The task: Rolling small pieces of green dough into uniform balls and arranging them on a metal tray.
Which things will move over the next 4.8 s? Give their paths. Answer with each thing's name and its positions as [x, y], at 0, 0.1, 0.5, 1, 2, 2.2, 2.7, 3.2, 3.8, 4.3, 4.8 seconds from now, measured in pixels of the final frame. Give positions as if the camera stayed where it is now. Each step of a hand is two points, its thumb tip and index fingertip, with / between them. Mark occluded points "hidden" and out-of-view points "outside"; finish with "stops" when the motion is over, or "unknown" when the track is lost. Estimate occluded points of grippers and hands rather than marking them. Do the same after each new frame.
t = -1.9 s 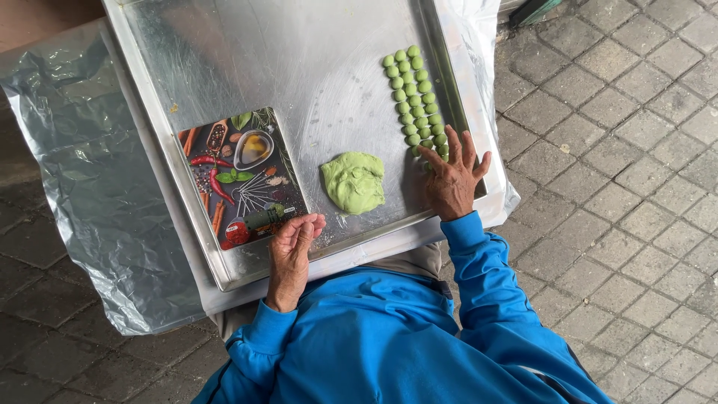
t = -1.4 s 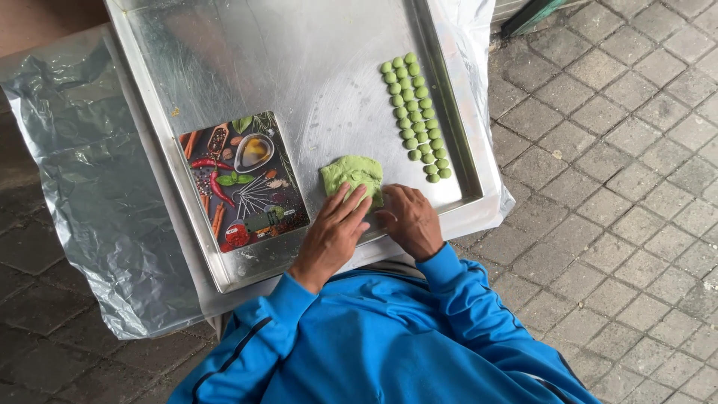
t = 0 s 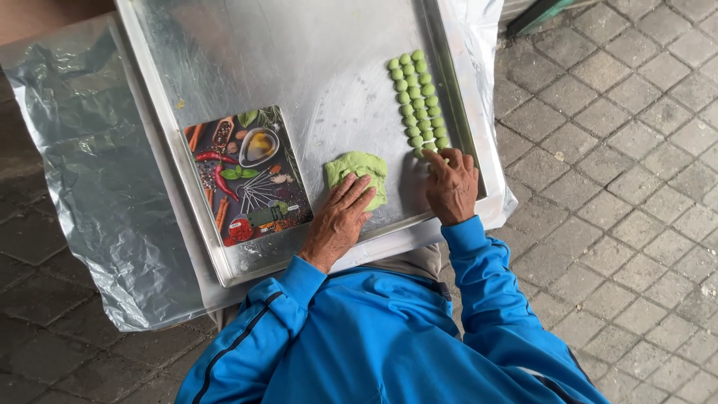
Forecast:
small piece of green dough: hidden hidden hidden [382, 190] [395, 241] [391, 222] [307, 207] [293, 200] [293, 200] [293, 200] [304, 198]
left hand: [371, 212]/[375, 187] [371, 213]/[375, 188] [374, 203]/[386, 180] [373, 200]/[382, 175] [376, 202]/[385, 190] [375, 226]/[385, 211] [305, 209]/[304, 199] [222, 218]/[217, 195] [223, 225]/[223, 208] [232, 223]/[233, 209] [309, 201]/[304, 191]
right hand: [436, 168]/[426, 156] [437, 170]/[425, 157] [386, 207]/[387, 191] [379, 199]/[381, 184] [400, 240]/[403, 225] [399, 226]/[397, 214] [364, 220]/[368, 215] [361, 217]/[362, 215] [359, 219]/[362, 217] [359, 219]/[362, 217] [356, 215]/[354, 207]

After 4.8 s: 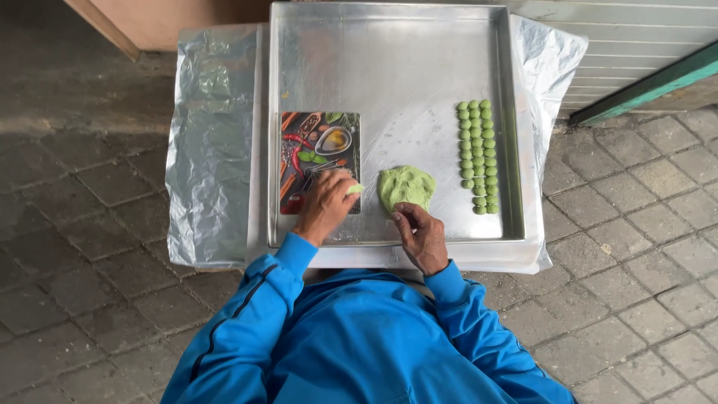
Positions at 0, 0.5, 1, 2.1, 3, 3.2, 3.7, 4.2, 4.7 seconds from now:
small piece of green dough: [355, 189] [367, 216] [332, 169] [324, 164] [323, 163] [331, 165] [361, 207] [348, 196] [340, 223]
left hand: [357, 194]/[355, 184] [373, 221]/[376, 210] [337, 173]/[336, 162] [245, 153]/[269, 143] [318, 165]/[318, 154] [333, 173]/[331, 168] [362, 212]/[364, 207] [350, 201]/[354, 191] [341, 215]/[343, 218]
right hand: [396, 212]/[397, 206] [373, 214]/[374, 211] [415, 194]/[415, 193] [411, 215]/[413, 221] [409, 214]/[411, 218] [400, 211]/[399, 209] [364, 207]/[368, 202] [359, 191]/[347, 198] [345, 218]/[332, 214]

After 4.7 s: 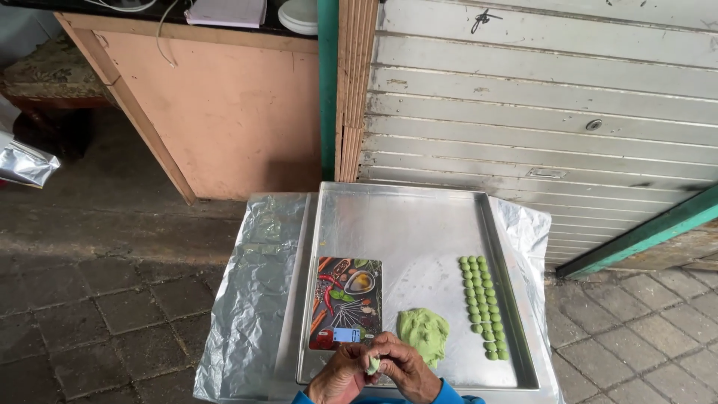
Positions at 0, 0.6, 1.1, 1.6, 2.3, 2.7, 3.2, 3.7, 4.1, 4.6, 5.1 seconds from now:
small piece of green dough: [372, 364] [378, 345] [382, 345] [386, 348] [377, 347] [373, 346] [375, 340] [379, 338] [386, 346] [376, 343] [378, 343]
left hand: [370, 356]/[370, 359] [381, 351]/[377, 351] [382, 348]/[378, 357] [384, 352]/[382, 346] [375, 351]/[378, 343] [365, 348]/[366, 352] [369, 341]/[376, 337] [375, 346]/[377, 343] [378, 345]/[380, 341] [370, 345]/[372, 337] [376, 347]/[376, 336]
right hand: [381, 358]/[367, 354] [385, 343]/[377, 345] [386, 351]/[384, 358] [393, 348]/[383, 351] [379, 350]/[377, 344] [374, 350]/[371, 351] [381, 341]/[376, 339] [383, 343]/[383, 333] [391, 343]/[390, 353] [380, 348]/[376, 338] [383, 341]/[378, 348]

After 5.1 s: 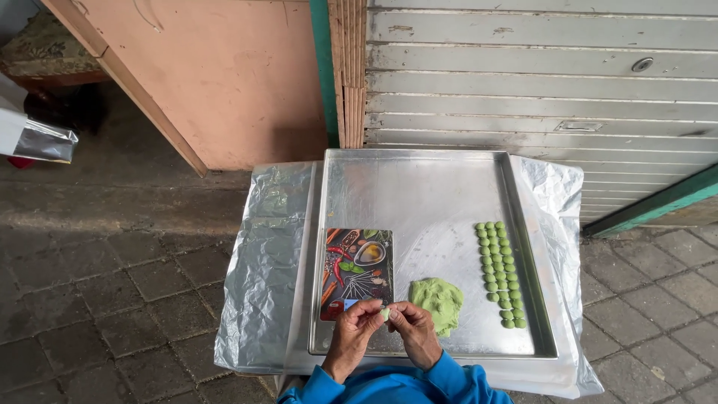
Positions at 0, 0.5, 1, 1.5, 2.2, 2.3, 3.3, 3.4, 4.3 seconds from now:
left hand: [383, 317]/[383, 306] [383, 312]/[388, 320] [387, 312]/[390, 318] [390, 320]/[394, 315] [385, 322]/[391, 313] [382, 320]/[389, 316] [376, 315]/[383, 316] [378, 314]/[385, 311] [381, 317]/[388, 317]
right hand: [390, 311]/[386, 318] [381, 322]/[385, 319] [392, 326]/[391, 317] [397, 324]/[391, 315] [394, 318]/[391, 320] [394, 318]/[394, 314] [383, 319]/[378, 305] [385, 317]/[376, 301] [388, 323]/[391, 320]

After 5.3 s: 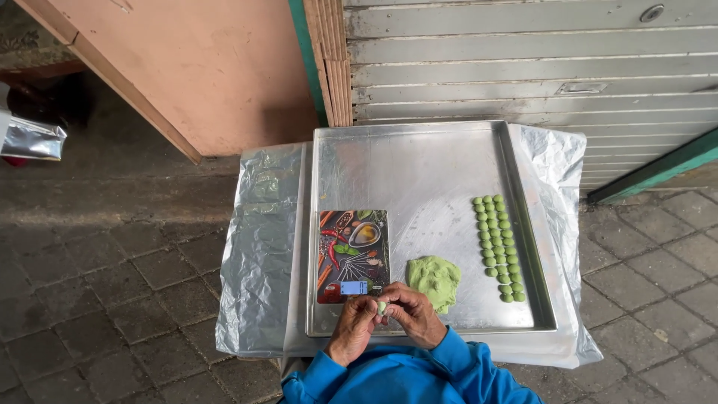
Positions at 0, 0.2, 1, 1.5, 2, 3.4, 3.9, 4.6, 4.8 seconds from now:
left hand: [374, 302]/[383, 314] [370, 299]/[379, 305] [378, 302]/[386, 301] [379, 298]/[384, 302] [390, 300]/[390, 291] [372, 296]/[378, 295] [374, 291]/[380, 302] [382, 296]/[380, 311] [375, 295]/[375, 319]
right hand: [388, 307]/[377, 302] [381, 305]/[378, 303] [386, 300]/[386, 310] [386, 299]/[379, 299] [398, 293]/[398, 281] [382, 298]/[382, 294] [377, 308]/[380, 307] [377, 317]/[378, 298] [378, 321]/[375, 295]

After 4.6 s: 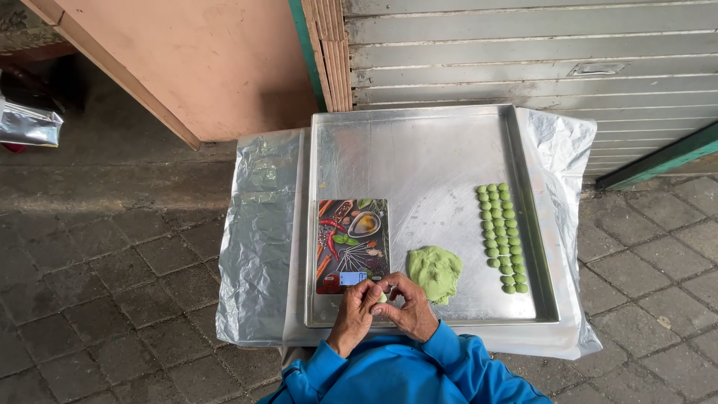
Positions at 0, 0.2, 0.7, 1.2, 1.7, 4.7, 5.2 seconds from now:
left hand: [380, 288]/[379, 303] [372, 287]/[373, 311] [370, 292]/[379, 291] [376, 294]/[379, 295] [372, 287]/[388, 249] [335, 282]/[358, 238] [338, 288]/[367, 247]
right hand: [375, 310]/[376, 290] [376, 313]/[373, 287] [382, 295]/[371, 280] [386, 296]/[374, 287] [389, 297]/[398, 251] [373, 306]/[373, 258] [367, 306]/[364, 255]

